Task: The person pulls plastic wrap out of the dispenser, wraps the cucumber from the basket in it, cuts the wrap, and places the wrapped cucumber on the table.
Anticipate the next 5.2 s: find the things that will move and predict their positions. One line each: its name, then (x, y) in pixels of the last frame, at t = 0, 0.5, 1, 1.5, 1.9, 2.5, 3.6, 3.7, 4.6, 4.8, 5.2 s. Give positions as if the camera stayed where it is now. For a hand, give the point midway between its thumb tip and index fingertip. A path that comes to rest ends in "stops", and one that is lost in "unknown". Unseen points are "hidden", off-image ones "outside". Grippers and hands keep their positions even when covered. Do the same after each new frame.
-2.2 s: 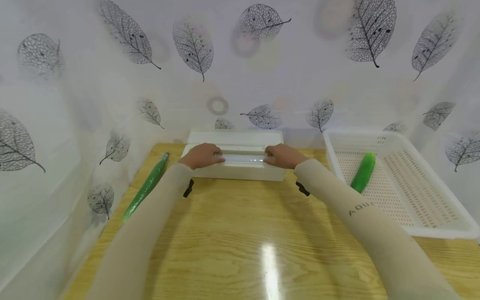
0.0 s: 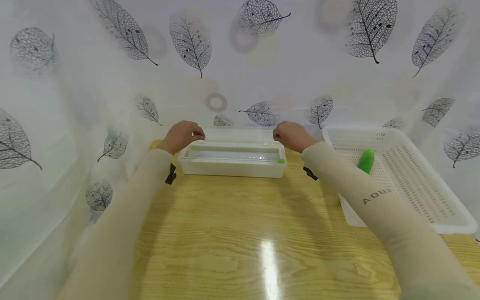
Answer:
clear plastic wrap sheet: (238, 146) (236, 143) (235, 142) (234, 142) (234, 141) (233, 144) (231, 174) (231, 177) (232, 193) stops
left hand: (203, 139) (200, 135) (196, 133) (193, 132) (189, 129) (183, 134) (179, 193) (180, 198) (193, 223) stops
right hand: (278, 139) (279, 135) (277, 131) (278, 132) (278, 129) (279, 132) (280, 185) (280, 193) (275, 226) stops

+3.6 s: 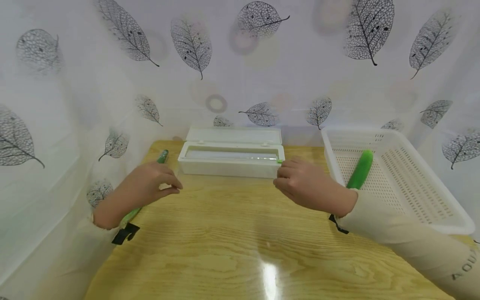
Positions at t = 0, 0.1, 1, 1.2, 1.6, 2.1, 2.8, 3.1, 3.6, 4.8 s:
clear plastic wrap sheet: (230, 173) (230, 177) (232, 193) stops
left hand: (179, 192) (180, 197) (193, 222) (194, 221) (193, 219) (192, 222) (233, 212) (233, 213) (229, 212) (197, 194)
right hand: (278, 185) (278, 193) (274, 226) (272, 226) (274, 225) (274, 227) (276, 230) (280, 229) (270, 215) (357, 171)

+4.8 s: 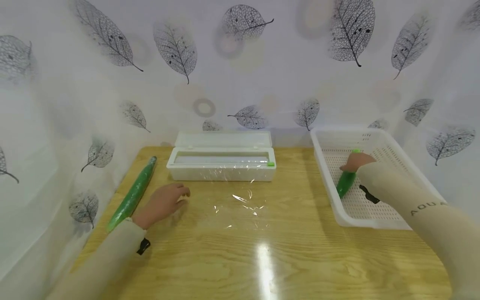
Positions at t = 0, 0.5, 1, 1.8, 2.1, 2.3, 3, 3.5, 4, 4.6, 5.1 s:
green cucumber: (348, 175) (348, 175) (353, 177) (371, 161) (362, 146) (348, 137) (262, 152) (253, 162) (241, 171) (223, 198) (221, 206)
left hand: (187, 200) (187, 165) (185, 167) (185, 167) (185, 167) (184, 164) (237, 151) (241, 161) (217, 172) (203, 201) (203, 209)
right hand: (346, 171) (345, 176) (355, 168) (368, 159) (360, 143) (345, 135) (279, 157) (267, 165) (269, 174) (250, 201) (246, 209)

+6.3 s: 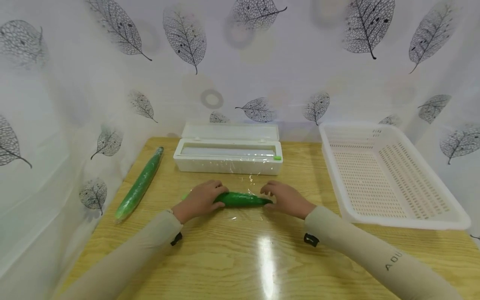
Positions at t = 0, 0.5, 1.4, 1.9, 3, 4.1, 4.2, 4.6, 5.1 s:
right hand: (262, 203) (274, 219) (271, 220) (271, 212) (264, 197) (263, 205) stops

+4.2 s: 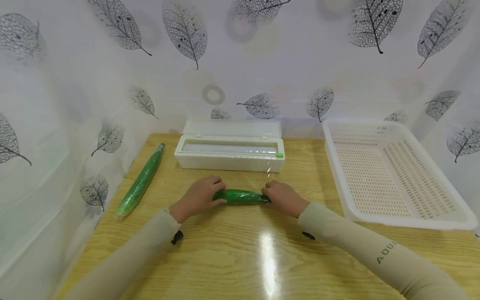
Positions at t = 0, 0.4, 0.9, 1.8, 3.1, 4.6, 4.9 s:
left hand: (225, 198) (223, 195) (231, 194) (203, 192) (183, 188) (210, 191) (210, 189)

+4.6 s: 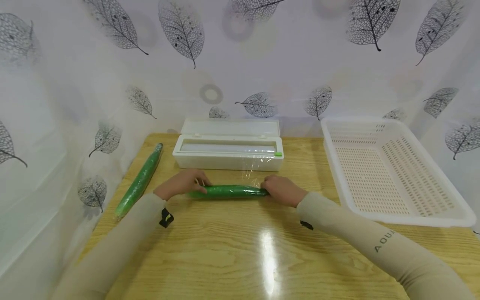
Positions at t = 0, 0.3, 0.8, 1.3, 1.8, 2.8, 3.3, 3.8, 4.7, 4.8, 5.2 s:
green cucumber: (227, 192) (227, 191) (226, 190) (226, 190) (226, 189) (227, 186) (228, 184) (229, 180) stops
left hand: (208, 191) (208, 189) (209, 187) (209, 185) (215, 177) (218, 186) (219, 184) (218, 180) (219, 180) (219, 181) (218, 177)
right hand: (265, 196) (265, 194) (250, 189) (243, 189) (243, 189) (245, 186) (248, 182) (249, 180) (251, 175) (251, 175) (255, 173)

